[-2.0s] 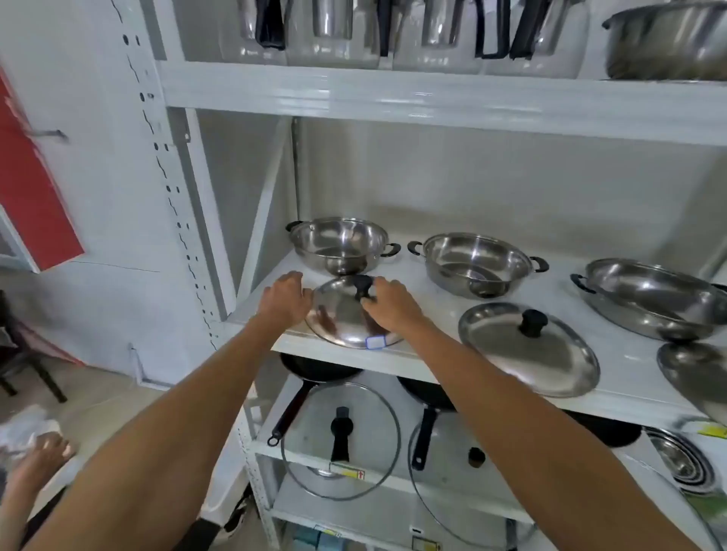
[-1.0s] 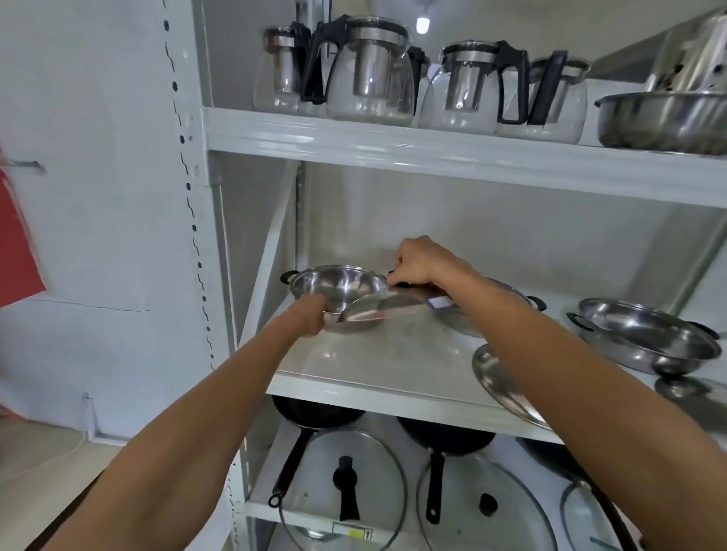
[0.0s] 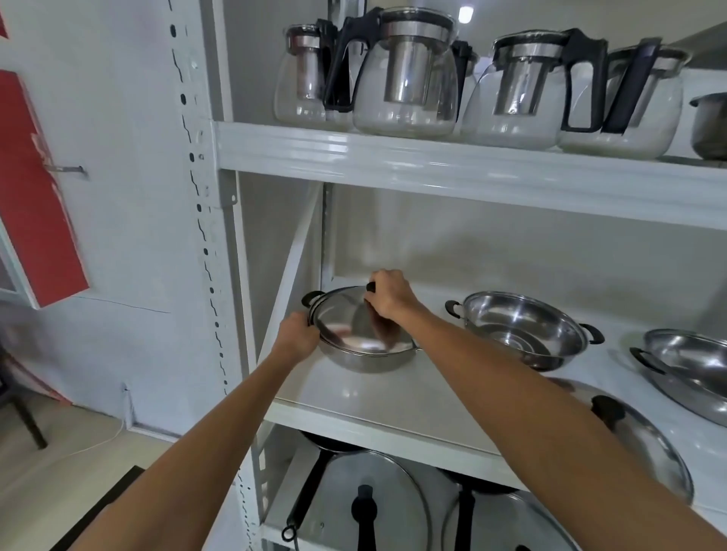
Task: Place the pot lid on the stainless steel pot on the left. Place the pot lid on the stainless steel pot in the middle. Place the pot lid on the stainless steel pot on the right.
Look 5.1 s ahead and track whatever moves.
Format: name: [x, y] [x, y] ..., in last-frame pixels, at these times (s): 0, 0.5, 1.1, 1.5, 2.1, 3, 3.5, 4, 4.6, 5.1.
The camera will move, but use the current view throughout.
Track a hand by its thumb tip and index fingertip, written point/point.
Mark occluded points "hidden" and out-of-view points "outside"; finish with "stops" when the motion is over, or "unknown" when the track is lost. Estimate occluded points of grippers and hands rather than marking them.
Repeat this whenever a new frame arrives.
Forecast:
steel lid with black knob: [625, 437] [625, 437] [625, 437] [634, 457] [724, 407] [560, 354] [544, 354] [552, 355] [547, 353] [547, 353]
two-handled stainless steel pot: [524, 329] [524, 329] [524, 329] [524, 329] [521, 332] [533, 376] [531, 380] [541, 384] stops
two-handled stainless steel pot: [693, 369] [693, 369] [693, 369] [693, 369] [693, 369] [693, 369] [693, 369] [693, 369] [693, 369] [724, 377]
left hand: [304, 334]/[314, 336] [313, 323]/[312, 318] [453, 334]/[442, 320] [526, 371]/[532, 358] [540, 376]/[550, 363] [474, 357]/[474, 349] [476, 356]/[476, 344] [499, 348]/[493, 339] outside outside
right hand: [369, 293]/[376, 291] [366, 293]/[376, 285] [543, 344]/[550, 336] [587, 406]/[602, 408] [675, 353]/[683, 349] [555, 321]/[561, 317] [545, 327]/[552, 328] [563, 337]/[573, 325] outside outside

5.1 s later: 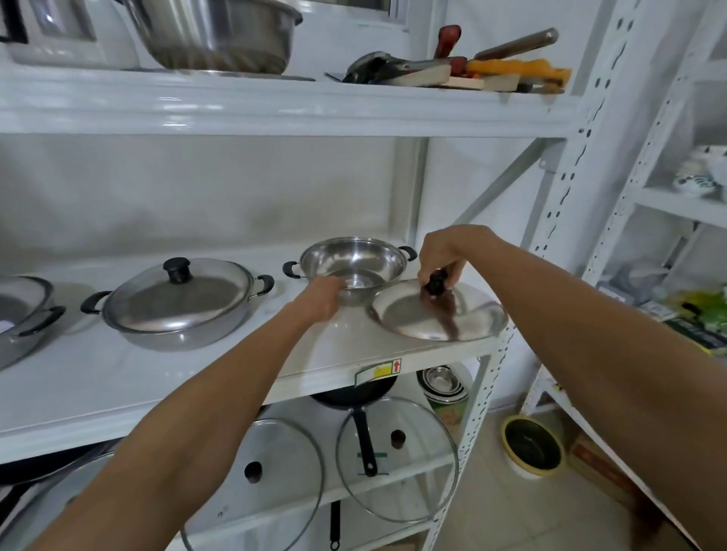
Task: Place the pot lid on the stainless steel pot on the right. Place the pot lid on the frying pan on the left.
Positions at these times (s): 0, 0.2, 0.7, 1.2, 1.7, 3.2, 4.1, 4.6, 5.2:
steel lid with black knob: [437, 309] [431, 282] [355, 275] [355, 275] [361, 278] [383, 267] stops
two-handled stainless steel pot: [352, 267] [348, 270] [358, 305] [356, 305] [360, 306] [350, 309] stops
glass lid with long black handle: [82, 536] [82, 536] [82, 536] [82, 536] [82, 536] [82, 536] [81, 538] outside [54, 522]
black frying pan with brown handle: [40, 467] [40, 467] [40, 467] [40, 467] [40, 467] [40, 467] [15, 453] [9, 459] outside
left hand: [330, 295]/[348, 288] [321, 301]/[340, 299] [300, 309]/[319, 300] [290, 316]/[295, 290] [293, 312]/[299, 279] outside outside outside outside
right hand: [426, 286]/[434, 275] [419, 256]/[430, 248] [358, 253]/[367, 247] [352, 251]/[360, 247] [355, 252]/[360, 242] [39, 536]/[67, 522] [49, 541]/[70, 538] outside [29, 527]/[52, 530]

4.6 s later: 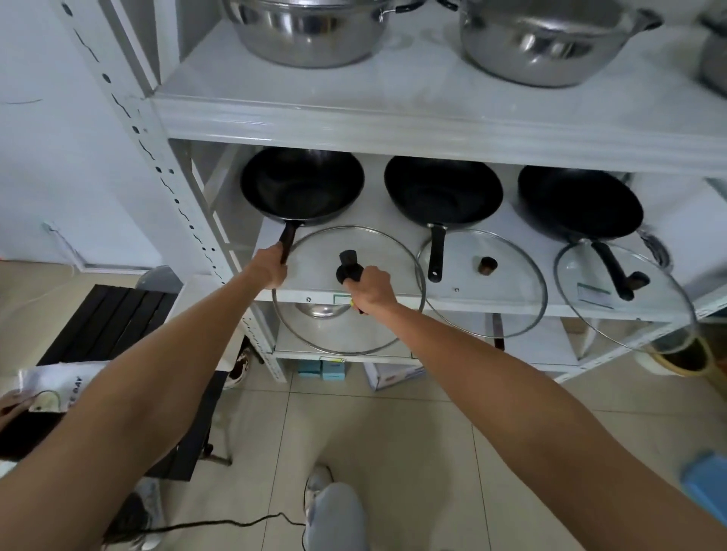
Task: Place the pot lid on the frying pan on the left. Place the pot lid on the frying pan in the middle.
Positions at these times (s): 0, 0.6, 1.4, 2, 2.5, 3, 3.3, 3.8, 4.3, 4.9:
glass lid with long black handle: [349, 289] [341, 248] [312, 207] [313, 210] [299, 212] stops
glass lid with brown knob: [483, 282] [483, 282] [483, 282] [483, 282] [483, 282] [483, 282] [481, 282] [487, 293] [503, 297] [513, 240]
black frying pan with brown handle: [302, 184] [297, 193] [304, 214] [313, 218] [306, 220] [288, 218] stops
black frying pan with black handle: [443, 191] [443, 191] [443, 191] [443, 191] [443, 191] [443, 191] [438, 206] [442, 206] [442, 202] [451, 214]
left hand: [282, 266]/[280, 250] [277, 291]/[274, 272] [305, 309]/[298, 284] [299, 310]/[289, 279] [310, 301]/[302, 277] [452, 275]/[442, 265] [456, 265]/[444, 256] [443, 266]/[433, 258] [429, 263]/[422, 249] [468, 303]/[455, 289]
right hand: [348, 282]/[357, 286] [345, 238]/[354, 249] [306, 191]/[309, 193] [300, 192]/[315, 204] [359, 206]/[365, 218] [503, 256]/[511, 243] [485, 268]/[487, 252] [491, 280]/[494, 268] [510, 285]/[515, 274] [523, 220]/[534, 207]

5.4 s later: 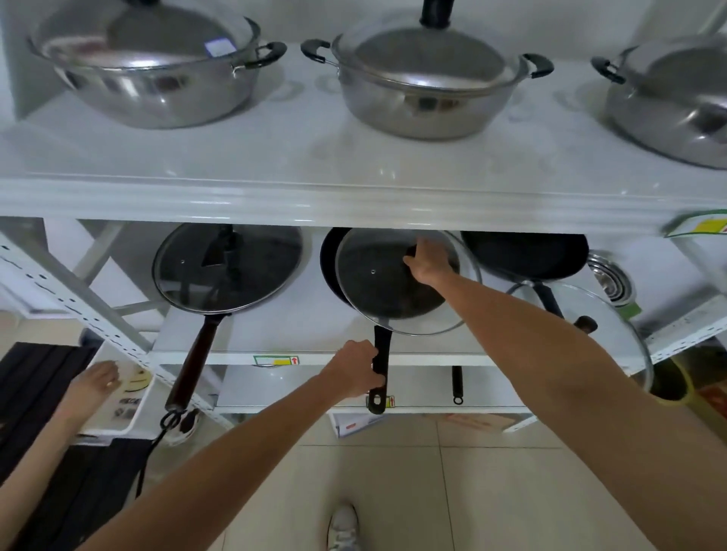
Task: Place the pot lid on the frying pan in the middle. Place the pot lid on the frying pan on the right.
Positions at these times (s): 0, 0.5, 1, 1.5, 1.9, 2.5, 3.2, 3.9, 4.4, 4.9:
glass lid with brown knob: [407, 276] [395, 269] stops
glass lid with brown knob and label: [585, 332] [585, 332] [585, 332] [585, 332] [585, 332] [571, 344] [600, 365] [551, 286] [538, 274] [541, 272]
black frying pan with black handle: [384, 270] [388, 272] [395, 270] [397, 270] [404, 271] stops
black frying pan with black handle: [526, 255] [526, 255] [526, 255] [526, 255] [526, 255] [521, 249] [524, 248] [534, 273] [535, 276] [543, 276]
left hand: [385, 375]/[376, 361] [389, 369]/[381, 352] [390, 357]/[387, 346] [399, 358]/[391, 345] [519, 341]/[499, 317] [545, 324]/[539, 302] [519, 315]/[512, 292] [581, 380]/[559, 338] [580, 379]/[556, 335] [588, 378]/[562, 334]
right hand: [407, 255]/[418, 249] [389, 244]/[397, 246] [390, 241]/[397, 241] [410, 268]/[420, 244] [580, 297]/[582, 284] [579, 326]/[585, 319] [625, 345]/[642, 344] [569, 256]/[576, 253] [550, 245]/[549, 243] [559, 264]/[573, 245]

